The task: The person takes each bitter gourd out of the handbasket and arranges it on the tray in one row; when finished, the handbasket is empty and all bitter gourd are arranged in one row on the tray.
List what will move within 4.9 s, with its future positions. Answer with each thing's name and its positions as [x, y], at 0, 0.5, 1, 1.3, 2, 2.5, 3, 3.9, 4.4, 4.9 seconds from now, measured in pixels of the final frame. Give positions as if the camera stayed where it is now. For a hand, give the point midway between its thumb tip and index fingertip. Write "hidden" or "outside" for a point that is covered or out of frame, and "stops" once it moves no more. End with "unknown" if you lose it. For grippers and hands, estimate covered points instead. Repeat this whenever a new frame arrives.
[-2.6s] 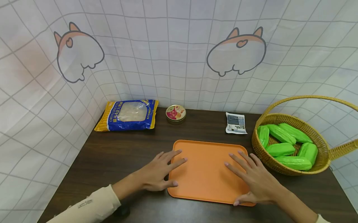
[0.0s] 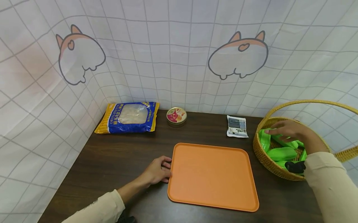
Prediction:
green bitter gourd: [265, 140] [265, 140] [264, 140] [264, 140] [265, 140] [266, 138] [270, 137] [275, 139] [271, 146] [251, 153]
right hand: [265, 129] [263, 130] [260, 131] [259, 131] [260, 131] [261, 128] [264, 125] [272, 126] [268, 132] [247, 138]

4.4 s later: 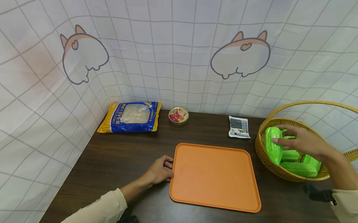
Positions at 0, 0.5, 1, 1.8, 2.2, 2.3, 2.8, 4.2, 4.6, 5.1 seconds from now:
green bitter gourd: [274, 146] [254, 153] [233, 156] [206, 159] [197, 157] [195, 156] [190, 155] [180, 154] stops
right hand: [271, 132] [250, 138] [228, 142] [203, 147] [194, 144] [194, 143] [189, 142] [182, 142] stops

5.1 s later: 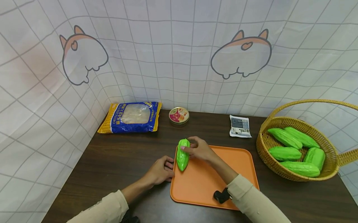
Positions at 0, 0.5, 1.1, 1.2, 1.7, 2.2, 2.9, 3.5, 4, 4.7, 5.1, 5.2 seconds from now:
right hand: [184, 141] [191, 140] [211, 140] [214, 140] [231, 145] [256, 141] [276, 130] [277, 126] [276, 129] [274, 135] stops

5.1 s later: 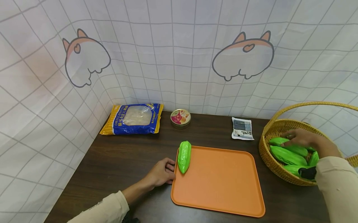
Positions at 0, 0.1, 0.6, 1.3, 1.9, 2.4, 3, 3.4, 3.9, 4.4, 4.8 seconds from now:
green bitter gourd: [289, 146] [289, 146] [289, 145] [292, 139] [295, 137] [295, 138] [286, 145] [275, 145] [259, 149] [245, 149] [236, 150]
right hand: [276, 139] [277, 140] [279, 140] [283, 131] [286, 127] [284, 128] [276, 136] [266, 140] [254, 144] [241, 143] [236, 144]

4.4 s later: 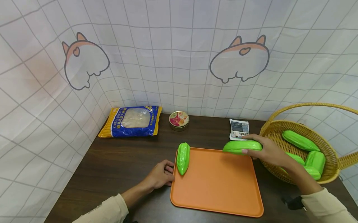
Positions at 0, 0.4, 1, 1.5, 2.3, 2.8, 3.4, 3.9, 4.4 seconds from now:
green bitter gourd: [242, 147] [234, 149] [220, 156] [214, 158] [203, 160] [199, 160] [196, 160] stops
right hand: [239, 143] [233, 144] [221, 145] [212, 145] [202, 146] [198, 145] [195, 145] stops

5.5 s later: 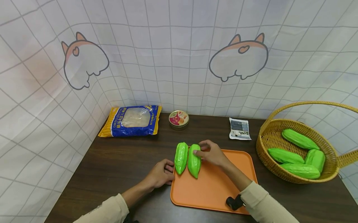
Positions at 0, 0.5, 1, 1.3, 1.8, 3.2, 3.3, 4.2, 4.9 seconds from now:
right hand: [195, 146] [198, 145] [204, 142] [209, 142] [226, 142] [267, 140] [267, 141] [269, 149] [270, 148]

